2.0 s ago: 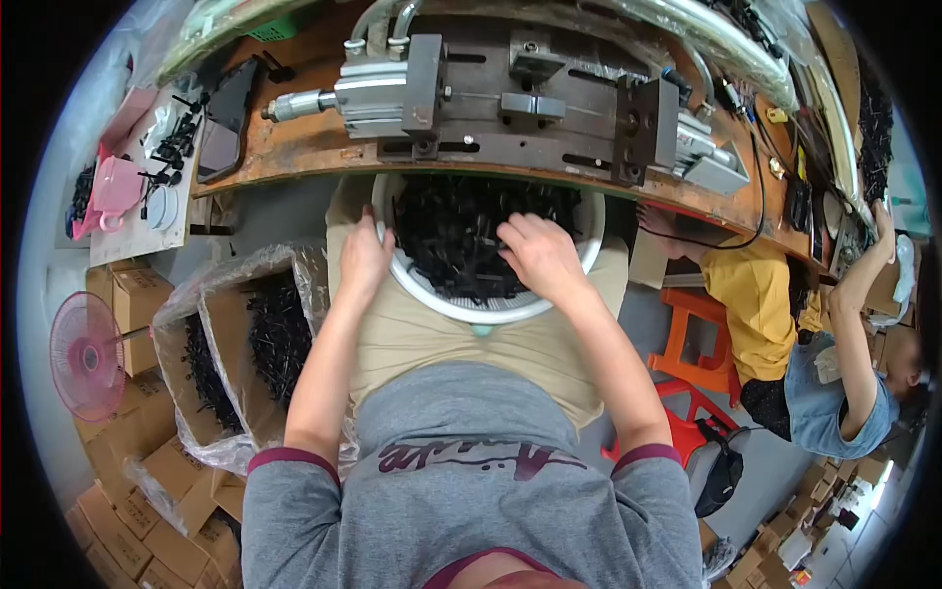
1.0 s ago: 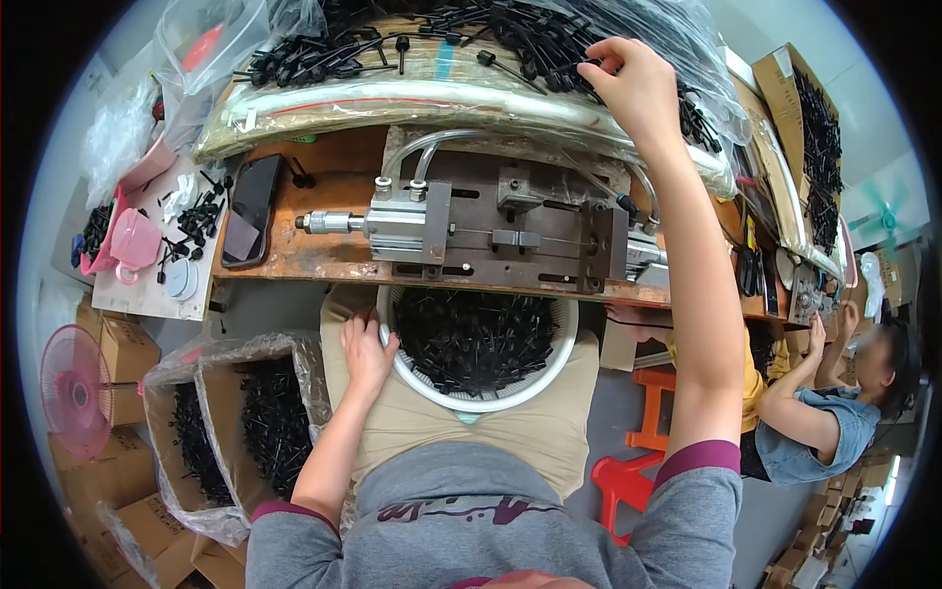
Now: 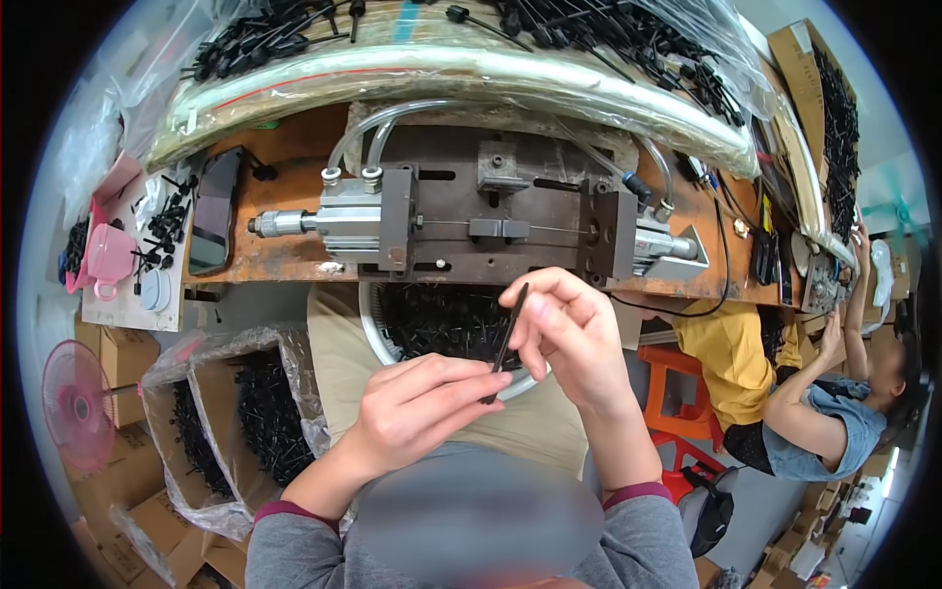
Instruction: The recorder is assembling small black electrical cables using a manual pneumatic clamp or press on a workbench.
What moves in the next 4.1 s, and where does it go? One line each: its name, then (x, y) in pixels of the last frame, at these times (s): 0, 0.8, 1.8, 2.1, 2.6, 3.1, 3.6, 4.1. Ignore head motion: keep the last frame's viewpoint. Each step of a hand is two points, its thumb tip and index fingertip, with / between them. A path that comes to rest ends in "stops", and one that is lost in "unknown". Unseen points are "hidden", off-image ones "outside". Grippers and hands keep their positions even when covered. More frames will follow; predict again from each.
black plastic stem with cap: (505, 343) (524, 351) (515, 375) (517, 366) (503, 254) (501, 235) (503, 234) (481, 387)
left hand: (489, 409)/(497, 377) (494, 425)/(505, 399) (492, 436)/(498, 409) (489, 421)/(501, 396) (498, 322)/(499, 293) (498, 307)/(499, 284) (499, 306)/(502, 285) (498, 406)/(506, 358)
right hand: (526, 300)/(507, 297) (556, 303)/(531, 310) (544, 335)/(525, 331) (542, 330)/(529, 323) (531, 332)/(524, 318) (553, 329)/(549, 317) outside (507, 5)/outside

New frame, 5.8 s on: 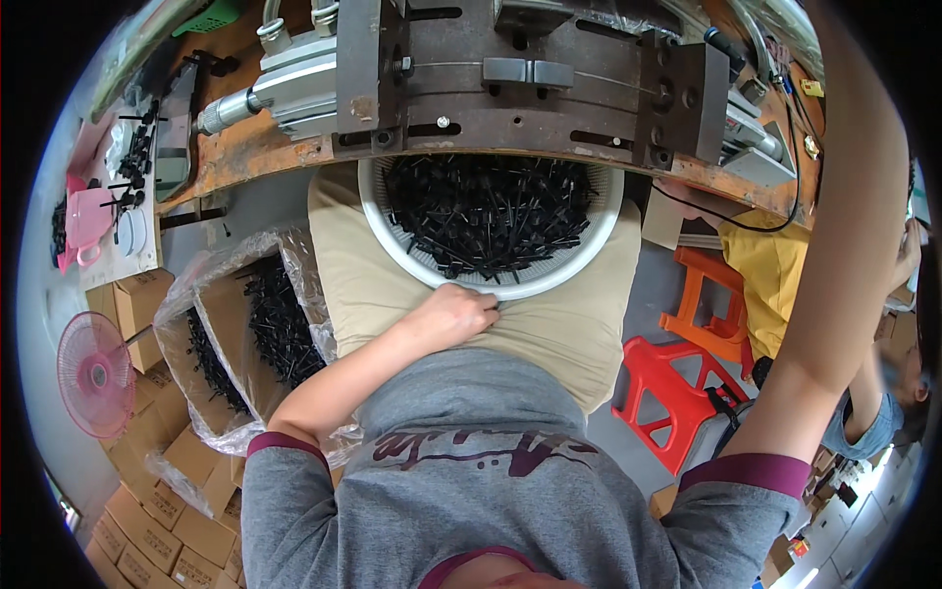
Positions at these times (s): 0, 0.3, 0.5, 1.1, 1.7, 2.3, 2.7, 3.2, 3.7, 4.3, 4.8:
black plastic stem with cap: hidden hidden (721, 169) (528, 94) (549, 103) (565, 240) (557, 246) (562, 266) (559, 269) (554, 278) (547, 269)
left hand: (480, 324)/(490, 315) (497, 301)/(506, 277) (499, 274)/(500, 205) (514, 210)/(534, 164) (523, 211)/(537, 166) (521, 319)/(540, 289) (514, 339)/(529, 311) (512, 352)/(528, 326) (507, 355)/(525, 327) (507, 359)/(526, 325) (505, 351)/(522, 320)

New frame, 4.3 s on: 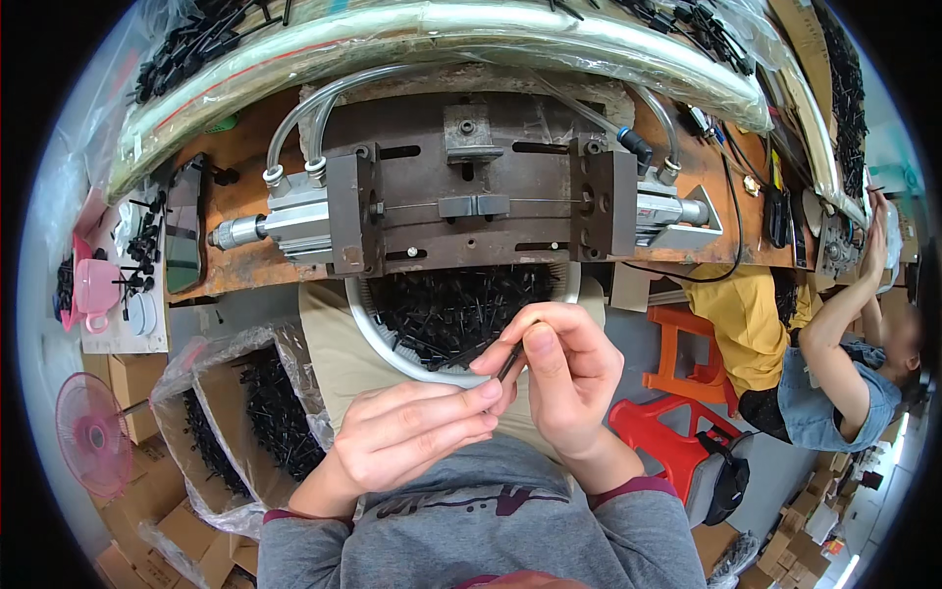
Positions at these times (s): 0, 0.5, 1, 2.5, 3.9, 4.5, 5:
black plastic stem with cap: (505, 368) (500, 361) (471, 228) hidden hidden hidden hidden
bunch of black plastic stems: hidden hidden hidden outside outside (643, 277) (648, 316)
black plastic stem with cap: hidden hidden hidden hidden hidden (489, 342) (479, 212)
left hand: (479, 434)/(488, 406) (477, 428)/(485, 402) (477, 324)/(474, 293) (487, 395)/(488, 375) (480, 387)/(479, 331) (464, 390)/(472, 352) (468, 292)/(476, 264)
right hand: (538, 333)/(503, 326) (514, 331)/(490, 333) (529, 322)/(520, 298) outside unknown

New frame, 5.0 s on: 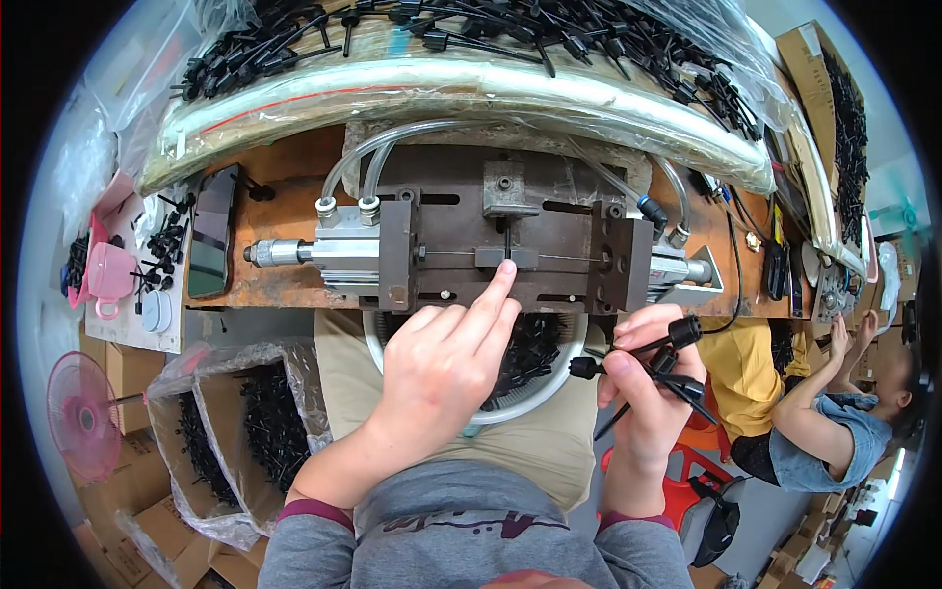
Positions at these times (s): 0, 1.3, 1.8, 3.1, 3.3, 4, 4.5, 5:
bunch of black plastic stems: (653, 365) (633, 378) (618, 375) (590, 375) (598, 374) (601, 384) (589, 379) (603, 371)
black plastic stem with cap: hidden (512, 268) (504, 262) (543, 419) (540, 422) (531, 414) (517, 381) (509, 264)
left hand: (491, 335)/(502, 310) (506, 353)/(511, 319) (504, 335)/(505, 309) (507, 463)/(526, 438) (502, 472)/(516, 448) (488, 472)/(504, 447) (484, 440)/(497, 414) (495, 345)/(502, 318)
right hand: (601, 358)/(618, 342) (571, 362)/(619, 337) (575, 384)/(602, 351) (587, 356)/(556, 348) (594, 353)/(571, 344) (562, 383)/(562, 371) (554, 374)/(559, 350) (593, 367)/(591, 345)

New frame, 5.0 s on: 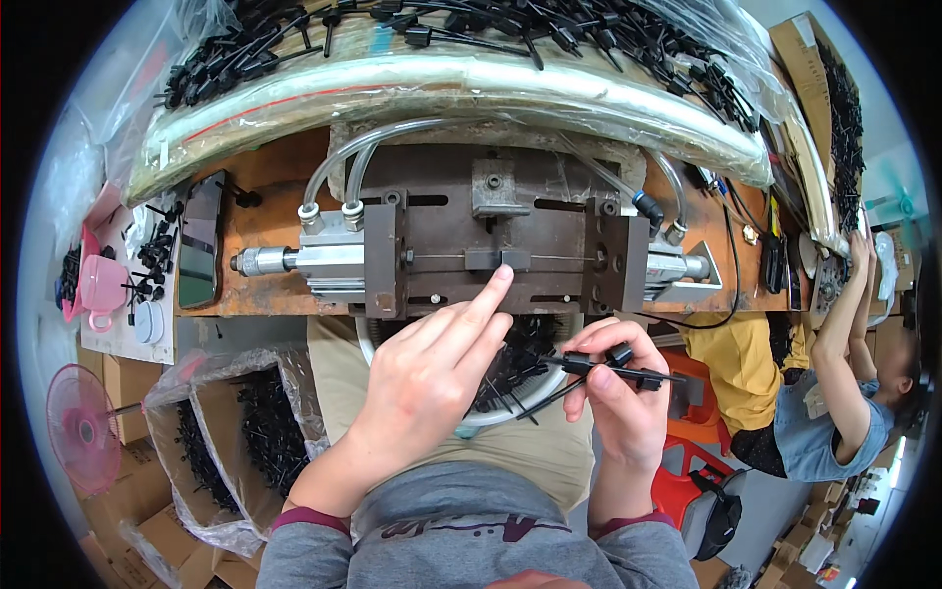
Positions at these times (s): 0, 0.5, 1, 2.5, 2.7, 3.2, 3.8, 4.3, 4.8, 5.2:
bunch of black plastic stems: (601, 374) (603, 364) (597, 372) (546, 390) (572, 381) (637, 379) (584, 381) hidden hidden hidden
black plastic stem with cap: hidden hidden hidden (521, 389) (501, 320) (502, 265) (499, 277) hidden hidden hidden
black plastic stem with cap: hidden hidden hidden hidden hidden hidden (569, 364) (500, 271) (501, 268) hidden
black plastic stem with cap: hidden hidden hidden hidden hidden hidden hidden (604, 379) (558, 335) (522, 297)
left hand: (490, 349)/(496, 321) (491, 342)/(497, 314) (490, 337)/(496, 311) (496, 443)/(515, 414) (484, 401)/(491, 374) (490, 338)/(497, 312) (535, 434)/(542, 396) (500, 350)/(502, 319) (496, 337)/(498, 313) (494, 432)/(495, 398)
right hand: (590, 370)/(588, 347) (588, 354)/(586, 349) (571, 364)/(572, 362) (515, 384)/(520, 380) (542, 362)/(548, 344) (613, 377)/(641, 342) (550, 381)/(557, 366) (517, 433)/(599, 355) (533, 386)/(549, 370) (517, 356)/(527, 335)

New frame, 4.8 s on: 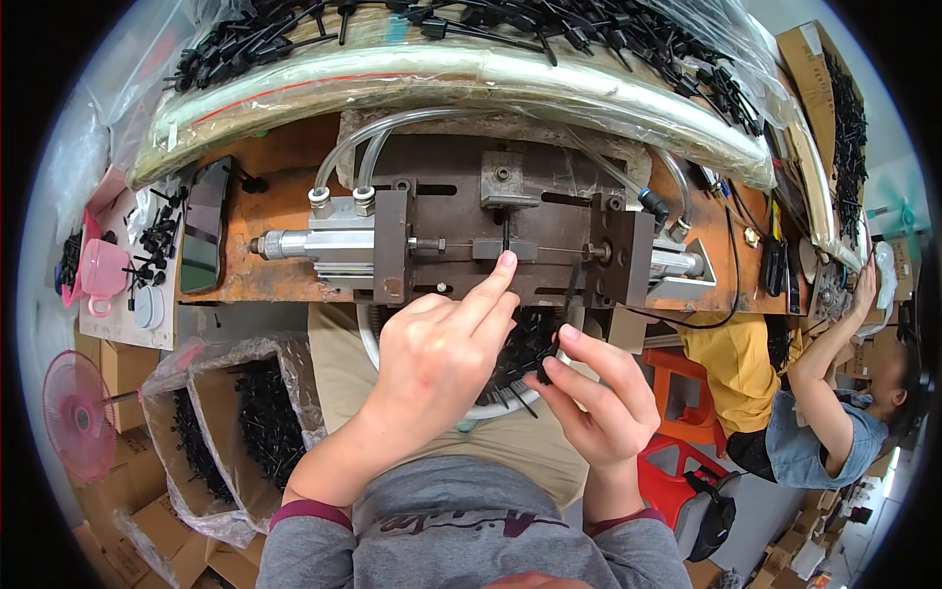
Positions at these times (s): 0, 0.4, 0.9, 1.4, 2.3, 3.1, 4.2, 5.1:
black plastic stem with cap: (561, 327) (526, 289) (507, 256) (508, 284) hidden hidden hidden hidden
larger bunch of black plastic stems: hidden hidden hidden hidden (427, 6) outside (580, 319) (676, 303)
black plastic stem with cap: hidden hidden hidden hidden hidden hidden (505, 368) (507, 255)
left hand: (499, 328)/(502, 303) (495, 422)/(497, 388) (495, 434)/(494, 399) (484, 425)/(475, 405) (471, 414)/(461, 401) (478, 416)/(470, 407) (473, 408)/(472, 357) (504, 331)/(503, 310)
right hand: (535, 377)/(552, 361) (520, 347)/(531, 325) (503, 329)/(506, 308) (563, 92)/(579, 64) (468, 17)/outside outside (616, 291)/(594, 254) (691, 313)/(718, 282)

